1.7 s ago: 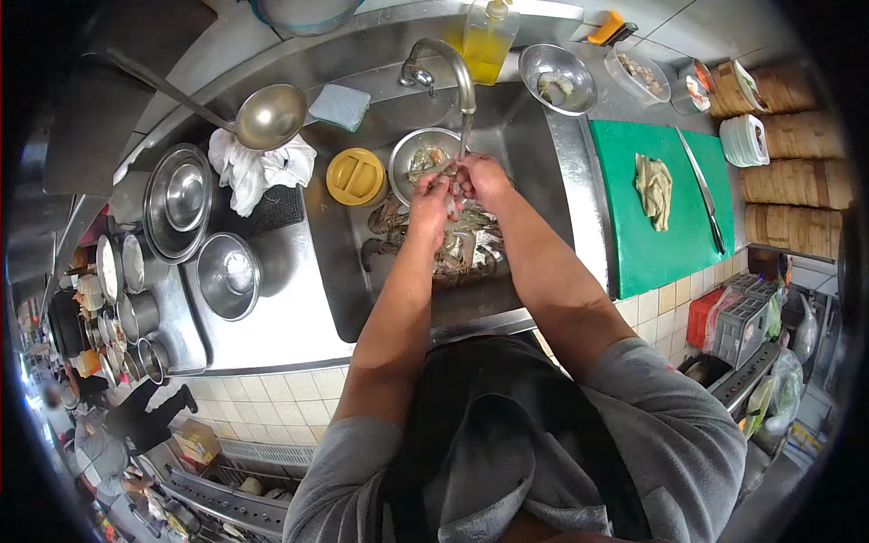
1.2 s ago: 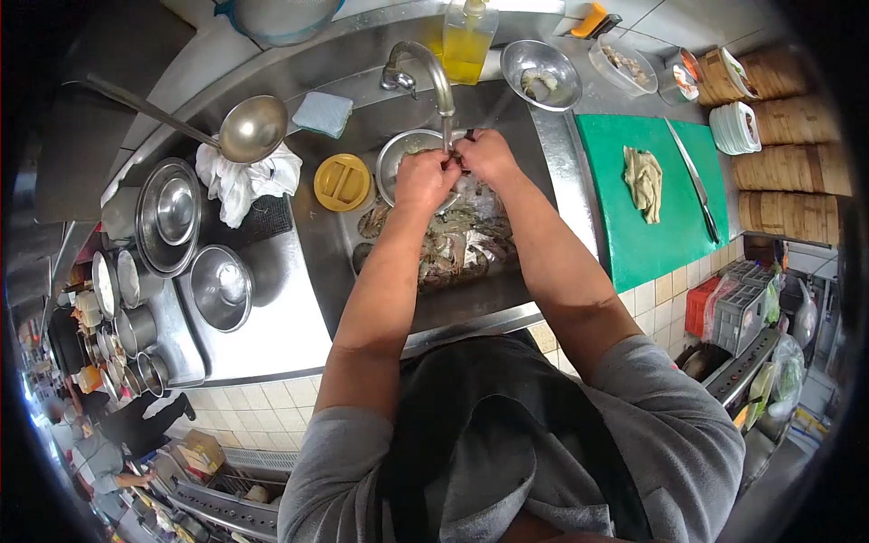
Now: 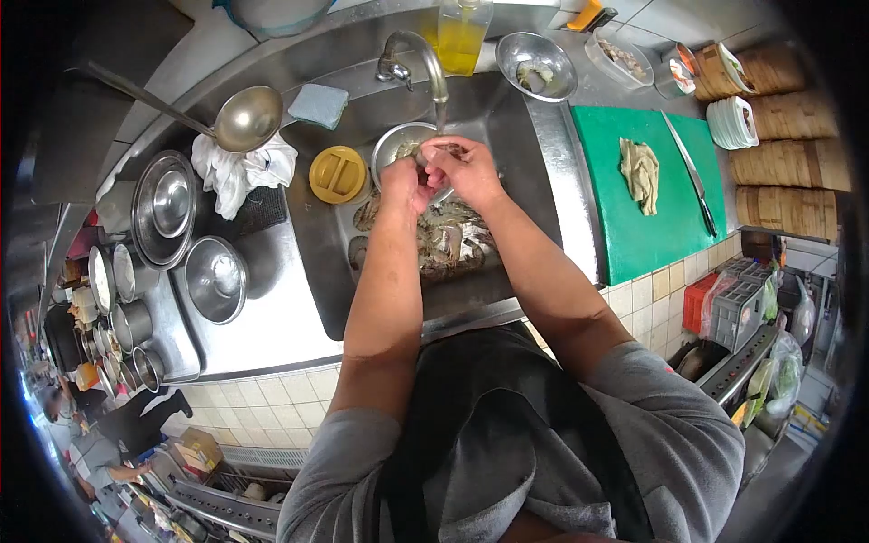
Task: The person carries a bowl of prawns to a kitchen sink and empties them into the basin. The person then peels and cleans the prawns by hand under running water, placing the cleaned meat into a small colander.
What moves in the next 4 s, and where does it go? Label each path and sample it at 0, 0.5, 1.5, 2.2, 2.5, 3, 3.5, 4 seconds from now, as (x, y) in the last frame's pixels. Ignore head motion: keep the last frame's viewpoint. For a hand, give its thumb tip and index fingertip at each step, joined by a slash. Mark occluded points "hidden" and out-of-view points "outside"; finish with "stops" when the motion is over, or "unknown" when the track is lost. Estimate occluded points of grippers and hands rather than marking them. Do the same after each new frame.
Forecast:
raw prawn: (429, 157) (424, 135) hidden hidden hidden hidden hidden hidden
raw prawn: hidden hidden hidden (466, 216) (428, 158) (436, 142) (449, 154) (442, 168)
left hand: (423, 157)/(430, 157) (433, 140)/(432, 137) (458, 247)/(449, 242) (471, 222)/(462, 221) (433, 163)/(425, 140) (430, 132)/(427, 138) (446, 113)/(446, 115) (426, 169)/(430, 167)
right hand: (428, 151)/(426, 148) (436, 129)/(433, 132) (544, 180)/(543, 173) (460, 197)/(459, 203) (429, 173)/(428, 167) (434, 150)/(435, 140) (450, 145)/(442, 152) (454, 160)/(452, 162)

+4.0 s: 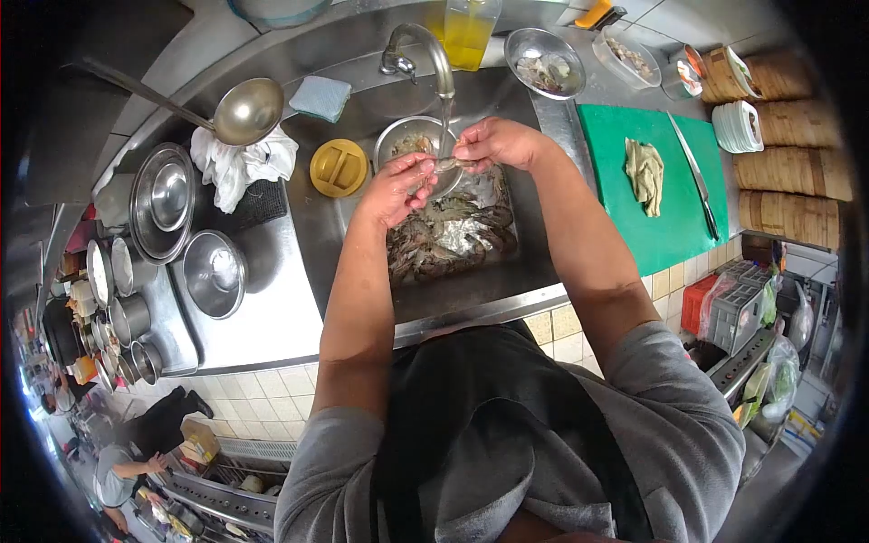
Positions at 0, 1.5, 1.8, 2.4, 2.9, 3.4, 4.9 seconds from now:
raw prawn: (445, 164) (429, 182) (436, 164) (454, 145) (446, 163) (435, 154) hidden
left hand: (430, 165)/(434, 163) (429, 185)/(429, 186) (432, 172)/(433, 171) (456, 152)/(448, 146) (437, 147)/(444, 149) (434, 146)/(441, 151) (437, 233)/(438, 230)
right hand: (458, 157)/(456, 159) (431, 161)/(430, 170) (444, 147)/(438, 156) (459, 128)/(465, 134) (451, 133)/(449, 142) (433, 145)/(430, 142) (553, 137)/(554, 128)

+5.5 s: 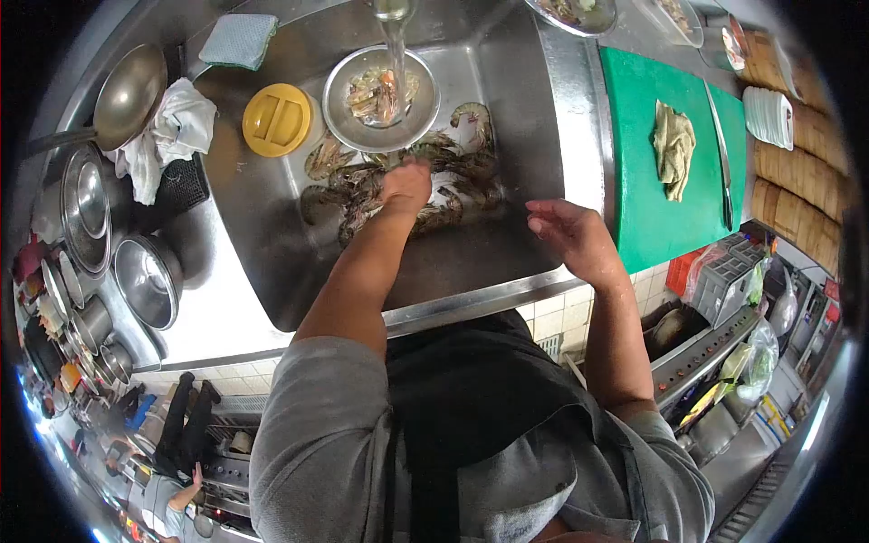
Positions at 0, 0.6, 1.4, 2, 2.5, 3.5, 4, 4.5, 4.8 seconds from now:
raw prawn: hidden hidden hidden hidden (417, 223) (402, 83) (416, 79) (392, 126) (389, 146)
left hand: (419, 174)/(419, 169) (437, 179)/(432, 168) (349, 217)/(345, 223) (395, 225)/(394, 213) (416, 234)/(411, 233) (392, 72)/(386, 69) (430, 40)/(419, 55) (374, 116)/(376, 119) (363, 138)/(375, 134)
right hand: (535, 224)/(536, 208) (534, 236)/(533, 219) (531, 233)/(530, 216) (515, 243)/(515, 224) (481, 236)/(462, 207) (410, 98)/(423, 88) (405, 97)/(420, 82) (409, 107)/(406, 106) (405, 129)/(404, 134)

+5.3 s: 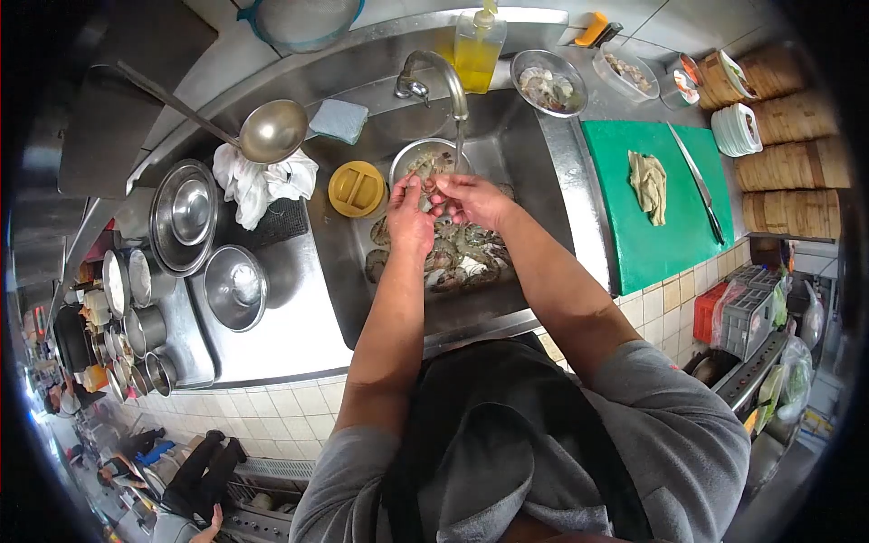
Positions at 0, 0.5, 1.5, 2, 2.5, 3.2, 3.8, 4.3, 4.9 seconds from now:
raw prawn: (430, 187) (442, 191) (470, 160) (466, 181) (455, 173) (444, 165) (520, 105) hidden hidden
left hand: (413, 177)/(415, 175) (439, 197)/(439, 196) (471, 161)/(464, 155) (457, 163)/(462, 170) (447, 177)/(456, 179) (457, 171)/(453, 157) (446, 161)/(437, 162) (427, 256)/(424, 261) (458, 246)/(449, 246)
right hand: (439, 183)/(436, 193) (448, 171)/(439, 179) (473, 143)/(486, 154) (467, 152)/(466, 161) (455, 167)/(454, 165) (459, 151)/(458, 153) (534, 82)/(534, 84) (568, 197)/(568, 189) (462, 231)/(468, 234)

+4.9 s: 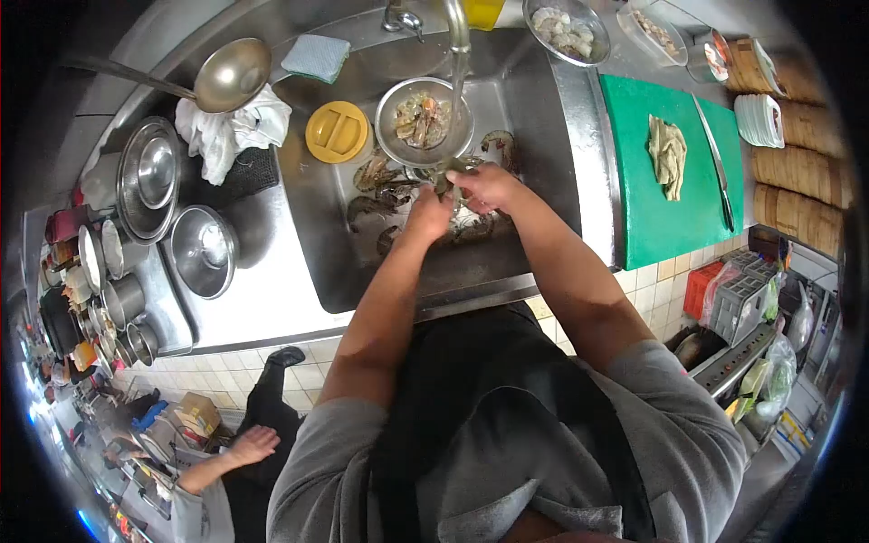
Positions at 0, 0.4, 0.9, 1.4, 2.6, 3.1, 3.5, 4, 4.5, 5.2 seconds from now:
raw prawn: (447, 178) (454, 110) (473, 105) (459, 113) (434, 143) (417, 129) (426, 143) (464, 122) (468, 126) (468, 138)
left hand: (449, 197)/(439, 197) (451, 119)/(443, 87) (471, 92)/(456, 88) (466, 71)/(459, 81) (421, 142)/(424, 141) (415, 136)/(412, 136) (422, 150)/(423, 150) (457, 118)/(449, 105) (464, 116)/(461, 107) (457, 118)/(452, 116)
right hand: (454, 182)/(461, 185) (453, 125)/(456, 124) (472, 110)/(484, 107) (461, 118)/(470, 111) (447, 134)/(442, 144) (432, 105)/(420, 116) (438, 114)/(431, 125) (467, 89)/(472, 95) (472, 99)/(475, 107) (474, 104)/(477, 115)

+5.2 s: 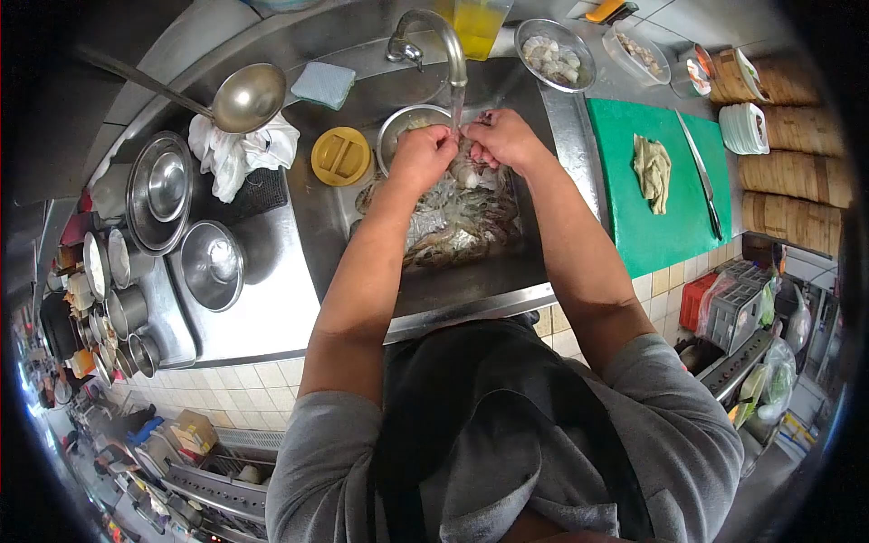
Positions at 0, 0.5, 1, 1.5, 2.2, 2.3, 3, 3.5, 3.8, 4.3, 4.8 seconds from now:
raw prawn: (464, 163) (476, 169) (469, 180) (455, 148) (450, 151) (453, 146) (448, 130) (441, 138) (454, 138) (584, 55) hidden
left hand: (454, 144)/(450, 142) (467, 158)/(464, 148) (462, 160)/(459, 155) (440, 143)/(448, 139) (444, 147)/(452, 138) (443, 145)/(453, 138) (442, 136)/(440, 119) (451, 141)/(445, 133) (448, 148)/(435, 141) (445, 138)/(442, 127) (357, 203)/(355, 195)
right hand: (470, 132)/(473, 142) (473, 135)/(480, 140) (473, 146)/(478, 153) (476, 128)/(472, 129) (465, 139)/(457, 131) (474, 134)/(466, 126) (466, 121)/(458, 121) (454, 134)/(460, 131) (468, 134)/(473, 133) (597, 49)/(594, 50) (524, 143)/(517, 142)

